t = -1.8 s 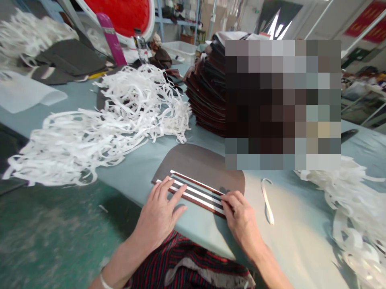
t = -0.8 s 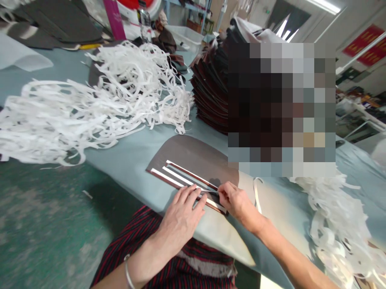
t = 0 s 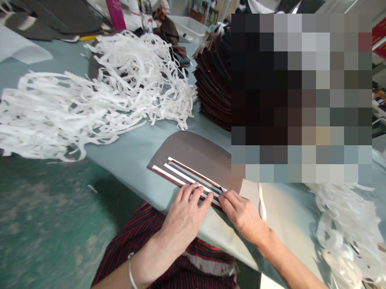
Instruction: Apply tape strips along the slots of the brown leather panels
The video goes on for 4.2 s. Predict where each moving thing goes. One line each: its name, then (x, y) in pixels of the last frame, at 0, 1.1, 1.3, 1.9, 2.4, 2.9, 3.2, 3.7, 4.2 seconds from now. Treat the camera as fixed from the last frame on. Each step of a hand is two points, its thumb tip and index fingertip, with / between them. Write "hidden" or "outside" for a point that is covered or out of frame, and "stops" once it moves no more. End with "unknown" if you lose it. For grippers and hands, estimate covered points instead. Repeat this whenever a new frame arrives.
white tape strip: (191, 180) (186, 179) (186, 179) (186, 180) (179, 175) (205, 190) (180, 177) (190, 183) (193, 186)
left hand: (203, 207)/(212, 194) (167, 180)/(169, 169) (165, 180)/(168, 170) (165, 180)/(168, 169) (164, 180)/(167, 169) (163, 179)/(168, 163) (166, 180)/(170, 166) (167, 181)/(172, 167) (169, 181)/(173, 168)
right hand: (223, 206)/(219, 205) (208, 184)/(207, 189) (210, 183)/(208, 188) (211, 183)/(210, 188) (188, 175)/(190, 180) (173, 173)/(166, 168) (191, 190)/(186, 182) (211, 197)/(206, 194) (216, 207)/(210, 199)

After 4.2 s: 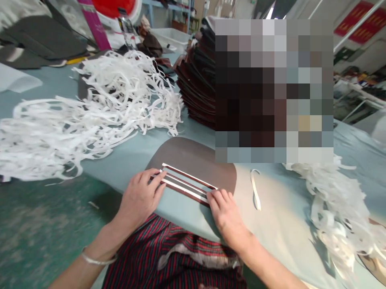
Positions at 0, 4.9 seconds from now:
brown leather panel with slot: (192, 169) (170, 206)
left hand: (163, 186)/(166, 172) (146, 158)/(154, 171)
right hand: (210, 203)/(204, 196) (216, 195)/(217, 191)

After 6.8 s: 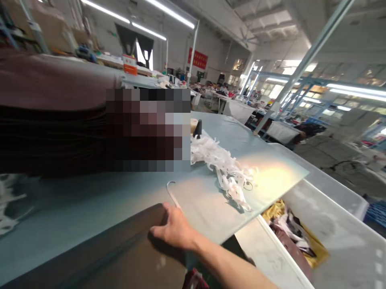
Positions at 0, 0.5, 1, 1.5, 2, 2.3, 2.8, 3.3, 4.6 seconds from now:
brown leather panel with slot: (106, 261) outside stops
white tape strip: hidden hidden hidden (215, 170) (201, 209) (162, 243) outside (111, 249) (110, 247)
right hand: (152, 234)/(153, 219) (224, 180)/(221, 177) (224, 168)/(220, 164) (220, 173)/(215, 168) (233, 167)/(228, 164) (172, 221)/(170, 222) (136, 266)/(148, 273) (155, 222)/(164, 223) (162, 213)/(164, 217)

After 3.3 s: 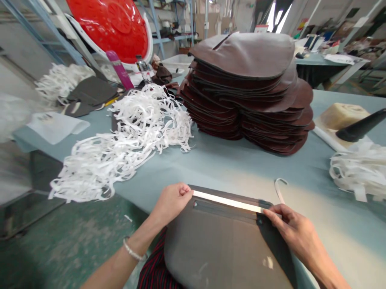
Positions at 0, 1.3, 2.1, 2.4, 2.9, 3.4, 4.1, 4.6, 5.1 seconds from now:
brown leather panel with slot: (224, 245) (224, 245) (206, 225) (203, 226) (205, 227) (210, 233) (207, 232) (208, 237) (207, 234)
white tape strip: (227, 201) (228, 197) (204, 186) (222, 198) (222, 198) (209, 193) (224, 202) (216, 194) (219, 195)
left hand: (192, 192)/(190, 198) (191, 190)/(185, 193) (189, 192)/(188, 178) (186, 193)/(187, 180) (184, 188)/(194, 175) (186, 186)/(194, 176) (183, 185)/(187, 172) (185, 187)/(195, 179) (185, 187)/(195, 179)
right hand: (266, 212)/(268, 218) (271, 208)/(271, 213) (225, 192)/(231, 193) (203, 180)/(201, 182) (196, 182)/(191, 179) (226, 200)/(219, 193) (200, 181)/(194, 179) (242, 213)/(238, 207) (292, 205)/(291, 206)

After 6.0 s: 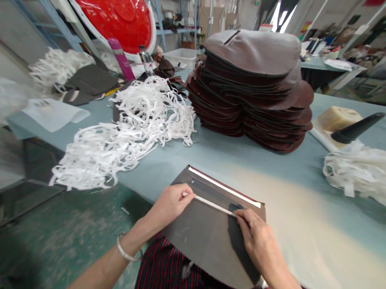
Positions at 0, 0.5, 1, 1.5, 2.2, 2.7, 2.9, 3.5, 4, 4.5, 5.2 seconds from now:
brown leather panel with slot: (211, 226) (211, 226) (211, 226) (211, 226) (211, 226) (207, 222) (206, 220) (201, 214) (197, 215) stops
white tape strip: (214, 206) (216, 201) (217, 200) (216, 200) (217, 200) (205, 193) (206, 193) (200, 185) (217, 196) (198, 186) (202, 189)
left hand: (194, 194)/(191, 200) (191, 185)/(190, 190) (189, 185)/(188, 189) (191, 184)/(190, 183) (199, 209)/(206, 193) (188, 184)/(180, 170) (187, 181)/(183, 166) (180, 184)/(180, 181) (178, 184)/(185, 171) (179, 184)/(187, 176) (180, 185)/(188, 178)
right hand: (238, 216)/(235, 220) (243, 216)/(243, 222) (245, 217)/(245, 224) (246, 216)/(246, 223) (250, 218)/(246, 214) (219, 199)/(218, 204) (216, 199)/(216, 196) (209, 187)/(213, 192) (191, 179)/(184, 177) (207, 188)/(201, 183) (219, 203)/(209, 194)

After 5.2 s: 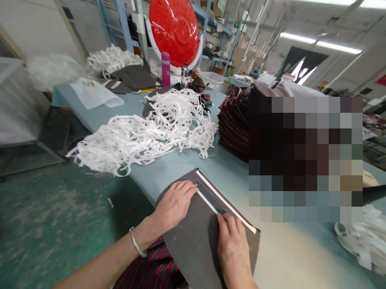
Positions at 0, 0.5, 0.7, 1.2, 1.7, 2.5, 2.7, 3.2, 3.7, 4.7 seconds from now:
white tape strip: (211, 206) (217, 210) (200, 192) (228, 226) (230, 226) (230, 226) (214, 209) (221, 216) (217, 210) (218, 210)
left hand: (192, 195)/(200, 191) (191, 195)/(198, 188) (190, 194)/(197, 186) (189, 194)/(199, 184) (193, 197)/(201, 193) (193, 197)/(201, 195) (193, 197)/(202, 194) (194, 198)/(203, 196) (231, 241)/(237, 237) (234, 257)/(239, 246)
right hand: (226, 229)/(217, 215) (231, 218)/(225, 213) (208, 195)/(204, 193) (204, 192)/(198, 190) (205, 198)/(199, 196) (207, 206)/(201, 200) (231, 238)/(223, 226) (251, 253)/(246, 250) (247, 244)/(243, 239) (250, 265)/(242, 254)

